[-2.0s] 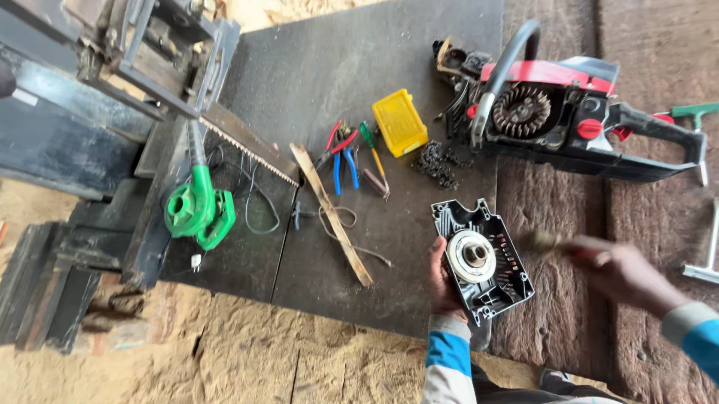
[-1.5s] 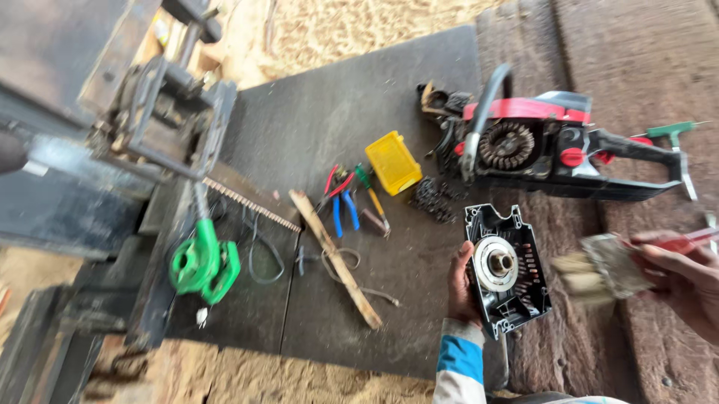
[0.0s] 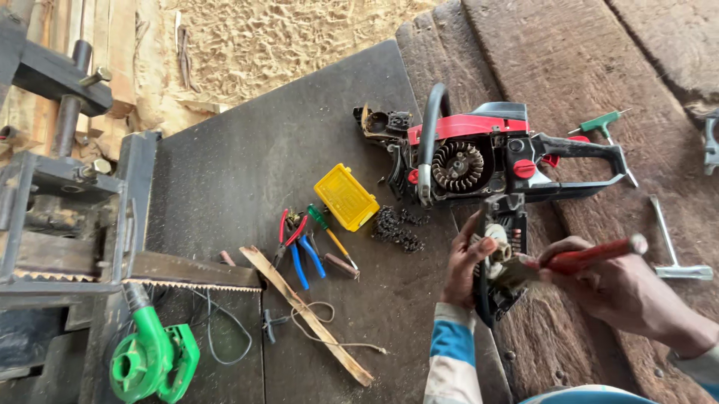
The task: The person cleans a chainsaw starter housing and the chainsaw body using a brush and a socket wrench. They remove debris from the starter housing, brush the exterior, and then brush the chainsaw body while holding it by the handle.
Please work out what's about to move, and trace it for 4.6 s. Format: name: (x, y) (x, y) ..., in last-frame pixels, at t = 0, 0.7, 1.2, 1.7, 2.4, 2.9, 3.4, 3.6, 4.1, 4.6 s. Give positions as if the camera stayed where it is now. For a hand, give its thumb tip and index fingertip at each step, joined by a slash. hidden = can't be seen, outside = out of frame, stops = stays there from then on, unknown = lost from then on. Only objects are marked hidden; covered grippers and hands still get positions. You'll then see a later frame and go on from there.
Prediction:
black starter housing with red label: (502, 256) (498, 258) (504, 247) (554, 266) (537, 270) (531, 261) (515, 249) (511, 247) (509, 269) (501, 255)
red-handled paintbrush: (550, 264) (555, 250) (628, 220) (621, 202) (600, 223) (616, 213) (598, 219) (618, 215) (580, 188) (581, 276)
left hand: (492, 240)/(494, 209) (489, 241)/(490, 209) (524, 256)/(509, 206) (561, 300)/(539, 229) (544, 302)/(526, 242) (545, 295)/(516, 238) (540, 282)/(504, 226) (537, 264)/(492, 217) (488, 225)/(505, 223) (481, 226)/(474, 222)
right hand: (555, 289)/(546, 279) (552, 262)/(549, 252) (632, 221)/(626, 219) (634, 195)/(629, 192) (613, 220)/(611, 214) (610, 213)/(610, 208) (613, 223)/(610, 213) (619, 220)/(617, 212) (592, 189)/(587, 182) (587, 282)/(581, 271)

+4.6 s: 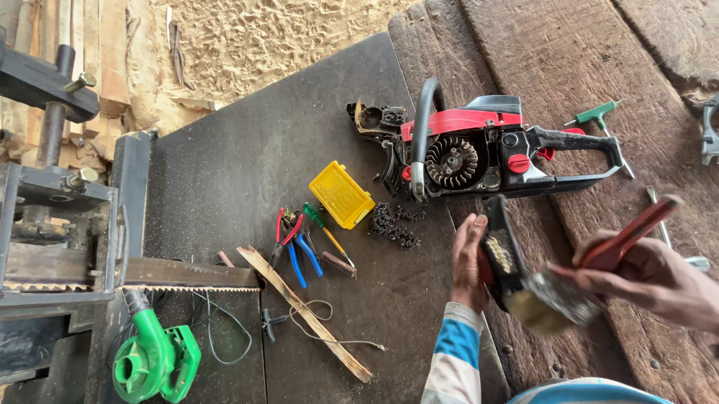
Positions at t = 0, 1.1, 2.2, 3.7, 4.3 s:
black starter housing with red label: (502, 252) (493, 252) (496, 236) (428, 284) (409, 331)
red-handled paintbrush: (584, 273) (603, 240) (594, 243) (551, 202) (556, 356)
left hand: (480, 224)/(473, 218) (437, 235)/(458, 230) (442, 238)/(463, 224) (382, 279)/(398, 265) (370, 352)/(378, 326)
right hand: (591, 279)/(584, 267) (607, 245)/(611, 229) (598, 252)/(594, 238) (550, 216)/(542, 201) (553, 339)/(530, 335)

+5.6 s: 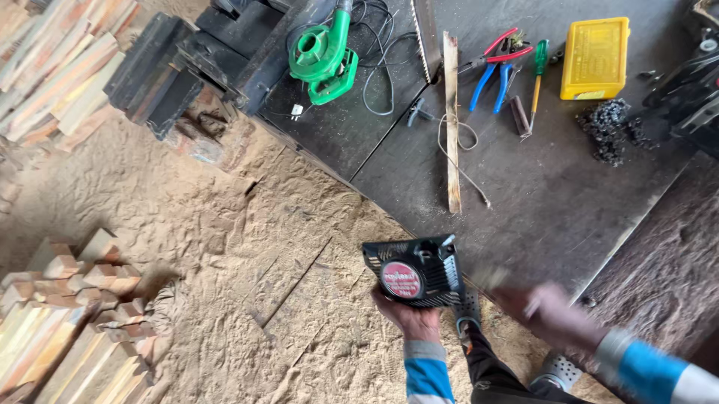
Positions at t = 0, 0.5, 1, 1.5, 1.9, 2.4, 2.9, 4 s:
black starter housing with red label: (413, 273) (410, 267) (426, 248) (478, 227) (514, 206) (501, 198) stops
red-handled paintbrush: (508, 292) (496, 261) (562, 232) (716, 200) outside outside outside outside
red and black chainsaw body: (691, 95) (691, 95) (691, 95) (691, 95) (691, 95) outside outside outside
left hand: (377, 286)/(395, 260) (373, 274)/(387, 250) (383, 257)/(401, 234) (429, 204)/(444, 203) (488, 164)/(483, 180) outside/(709, 65) outside (660, 205)/(654, 227)
right hand: (515, 312)/(490, 287) (490, 276)/(474, 258) (555, 239)/(534, 218) (692, 202)/(698, 195) outside outside outside outside

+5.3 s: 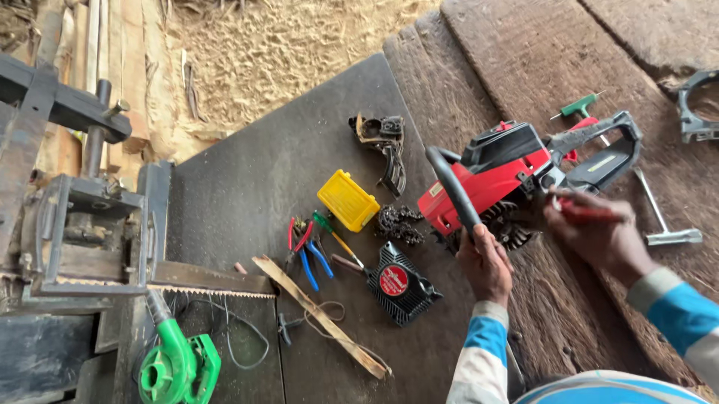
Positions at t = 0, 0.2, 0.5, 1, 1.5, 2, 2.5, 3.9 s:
red-handled paintbrush: (567, 209) (572, 247) (535, 237) (563, 223) (574, 208) (565, 198) (558, 221) (657, 266)
right hand: (557, 218)/(557, 199) (561, 251)/(557, 235) (526, 242)/(520, 239) (539, 230)/(532, 222) (558, 221)/(552, 204) (540, 208)/(535, 201) (511, 227)/(505, 211) (640, 205)/(652, 212)

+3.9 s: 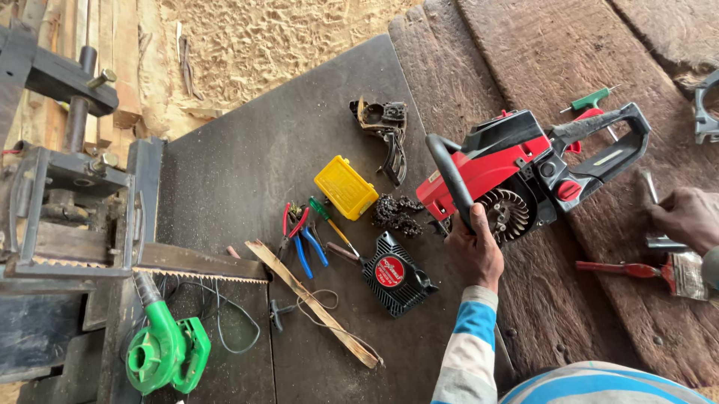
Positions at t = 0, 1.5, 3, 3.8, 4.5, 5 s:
red-handled paintbrush: (663, 273) (663, 273) (663, 273) (652, 243) (587, 189) (561, 220)
red and black chainsaw body: (520, 174) (517, 162) (525, 168) (528, 171) (534, 167) (536, 170)
silver T-shaped socket wrench: (655, 204) (526, 203) (613, 219) (691, 249) stops
left hand: (476, 205)/(483, 218) (503, 218)/(501, 229) (489, 212)/(496, 221) (478, 208)/(485, 225) (483, 204)/(488, 214) (480, 206)/(478, 210)
right hand: (639, 201)/(650, 210) (553, 204)/(542, 201) (604, 226)/(601, 215) (634, 231)/(640, 213) (591, 190)/(583, 185) (565, 225)/(545, 221)

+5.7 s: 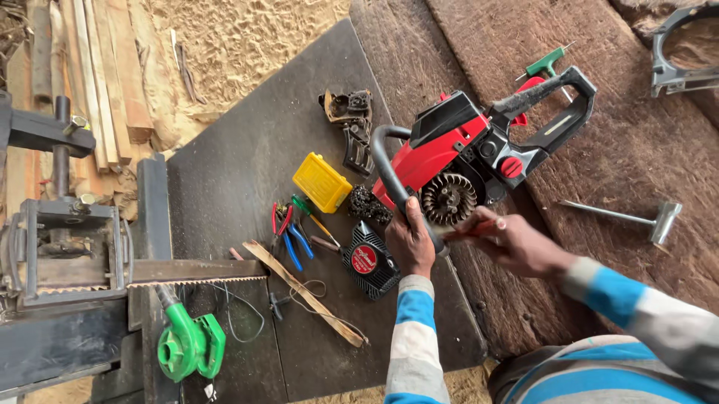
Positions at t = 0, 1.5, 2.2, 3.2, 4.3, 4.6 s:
red-handled paintbrush: (472, 231) (597, 180) stops
red and black chainsaw body: (472, 151) (468, 147) (466, 153) (462, 155) (456, 156) (451, 150)
silver T-shaped socket wrench: (627, 218) (486, 239) (466, 251) (456, 233) (452, 253) (454, 248)
right hand: (479, 239)/(463, 231) (482, 244)/(471, 227) (480, 272)/(463, 238) (486, 253)/(461, 231) (467, 268)/(449, 240) (457, 257)/(454, 240)

